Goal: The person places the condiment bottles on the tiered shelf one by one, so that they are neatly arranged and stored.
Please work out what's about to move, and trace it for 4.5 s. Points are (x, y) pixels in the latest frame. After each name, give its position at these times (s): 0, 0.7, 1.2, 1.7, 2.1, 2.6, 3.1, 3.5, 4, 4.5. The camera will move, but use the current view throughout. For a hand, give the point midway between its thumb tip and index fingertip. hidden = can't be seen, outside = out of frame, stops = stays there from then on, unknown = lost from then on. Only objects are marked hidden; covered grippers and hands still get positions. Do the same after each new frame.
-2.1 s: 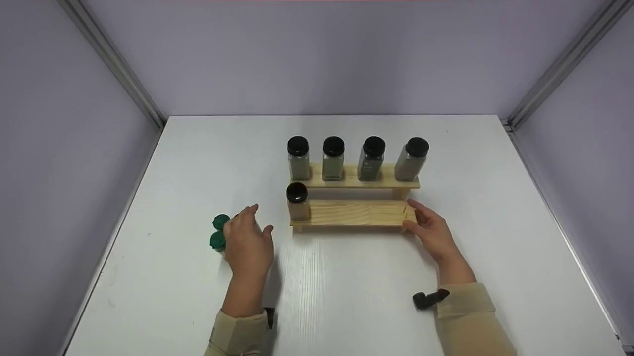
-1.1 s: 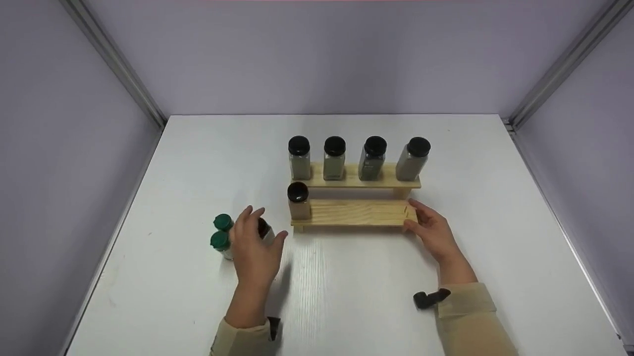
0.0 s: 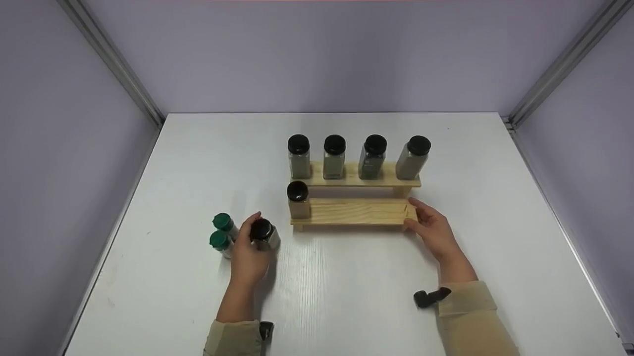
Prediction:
black-capped glass spice jar: (266, 234) (283, 235) (318, 221) (337, 211) (337, 203) stops
left hand: (263, 232) (284, 236) (322, 220) (338, 212) (336, 202) (332, 197) (332, 198) (332, 198) (333, 203) (265, 202)

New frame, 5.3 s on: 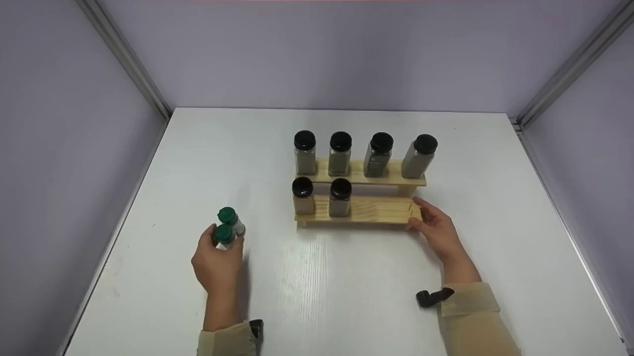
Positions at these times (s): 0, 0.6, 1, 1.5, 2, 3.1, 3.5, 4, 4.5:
small green-capped shaker bottle: (227, 237) (236, 239) (243, 239) (269, 238) (313, 224) (382, 201) stops
left hand: (223, 232) (237, 234) (241, 235) (267, 233) (314, 220) (379, 197) (380, 197) (375, 192) (376, 199)

